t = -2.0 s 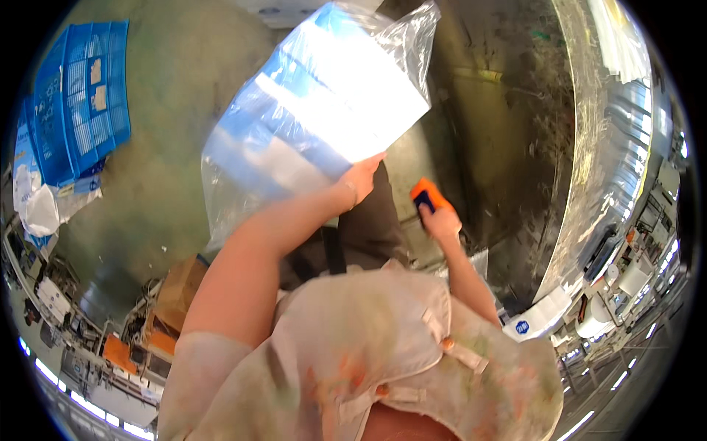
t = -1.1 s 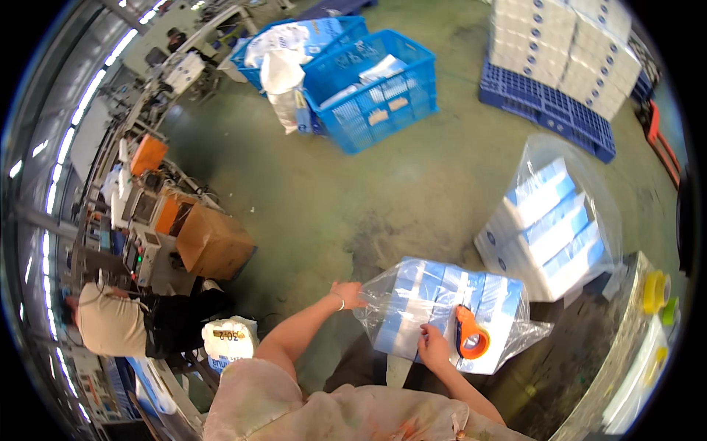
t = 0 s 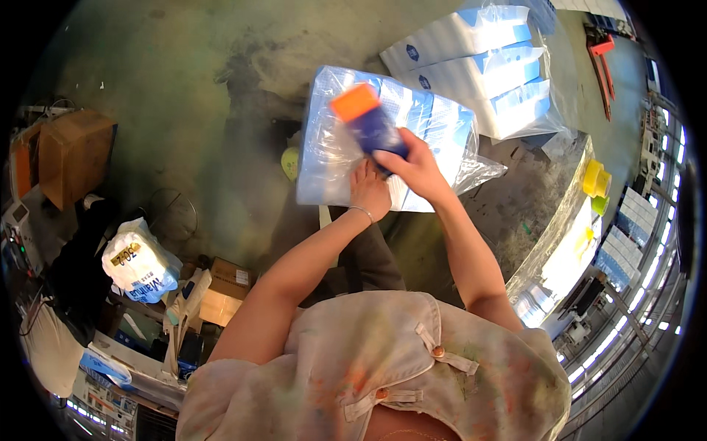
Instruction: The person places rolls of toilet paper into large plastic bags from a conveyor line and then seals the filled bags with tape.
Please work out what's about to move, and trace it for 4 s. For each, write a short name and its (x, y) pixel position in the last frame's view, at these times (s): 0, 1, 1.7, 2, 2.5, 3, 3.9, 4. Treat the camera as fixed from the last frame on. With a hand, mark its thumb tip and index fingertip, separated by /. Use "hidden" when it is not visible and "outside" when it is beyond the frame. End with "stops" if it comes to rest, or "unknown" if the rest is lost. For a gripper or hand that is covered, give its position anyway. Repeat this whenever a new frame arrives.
orange and blue tape dispenser: (369, 125) (337, 150) (344, 149) (360, 148) (460, 167) (512, 201) (443, 155) (441, 159)
clear plastic bag filled with toilet paper packs: (387, 140) (378, 150) (415, 153) (405, 148) (421, 153) (415, 147) (369, 140) (370, 140)
left hand: (379, 188)/(376, 163) (277, 131)/(276, 129) (461, 187)/(466, 167) (412, 165)/(401, 164) (443, 166)/(429, 156) (489, 174)/(492, 182) (437, 114)/(447, 99) (436, 114)/(446, 100)
right hand: (377, 159)/(378, 146) (349, 168)/(359, 157) (335, 168)/(342, 163) (341, 168)/(347, 160) (464, 181)/(471, 175) (517, 220)/(515, 215) (437, 166)/(433, 174) (435, 177)/(430, 181)

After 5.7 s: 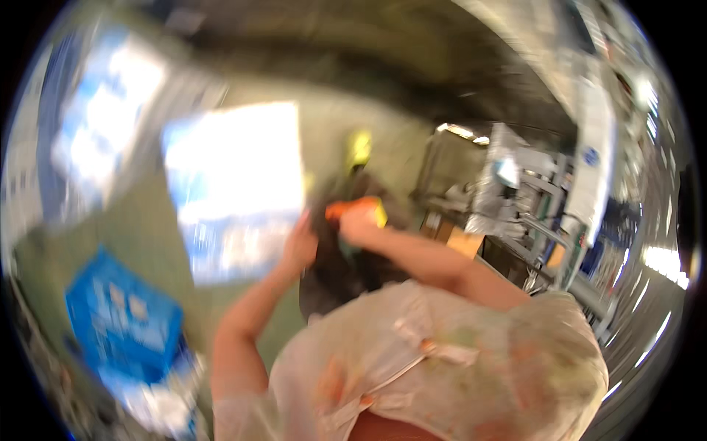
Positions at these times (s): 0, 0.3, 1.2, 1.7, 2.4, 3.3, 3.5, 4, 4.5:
orange and blue tape dispenser: (356, 213) (391, 137) outside outside (317, 90) (190, 146) (237, 101) (166, 67) (70, 64)
clear plastic bag filled with toilet paper packs: (235, 187) (234, 178) (234, 178) (234, 178) (234, 178) (269, 289) (216, 301) (216, 301) hidden
white and blue Manhua toilet paper pack: (593, 154) (593, 154) (566, 152) (536, 25) outside stops
left hand: (318, 238)/(316, 224) (347, 179)/(352, 176) outside outside (291, 179)/(282, 167) (286, 340)/(300, 337) (235, 334)/(240, 338) (127, 226)/(125, 233) (84, 123)/(85, 99)
right hand: (339, 224)/(341, 217) (388, 146)/(384, 154) (599, 170)/(594, 185) (583, 42)/(587, 46) (324, 96)/(322, 99) (204, 155)/(202, 133) (243, 106)/(248, 91) (170, 73)/(178, 58) (62, 83)/(76, 74)

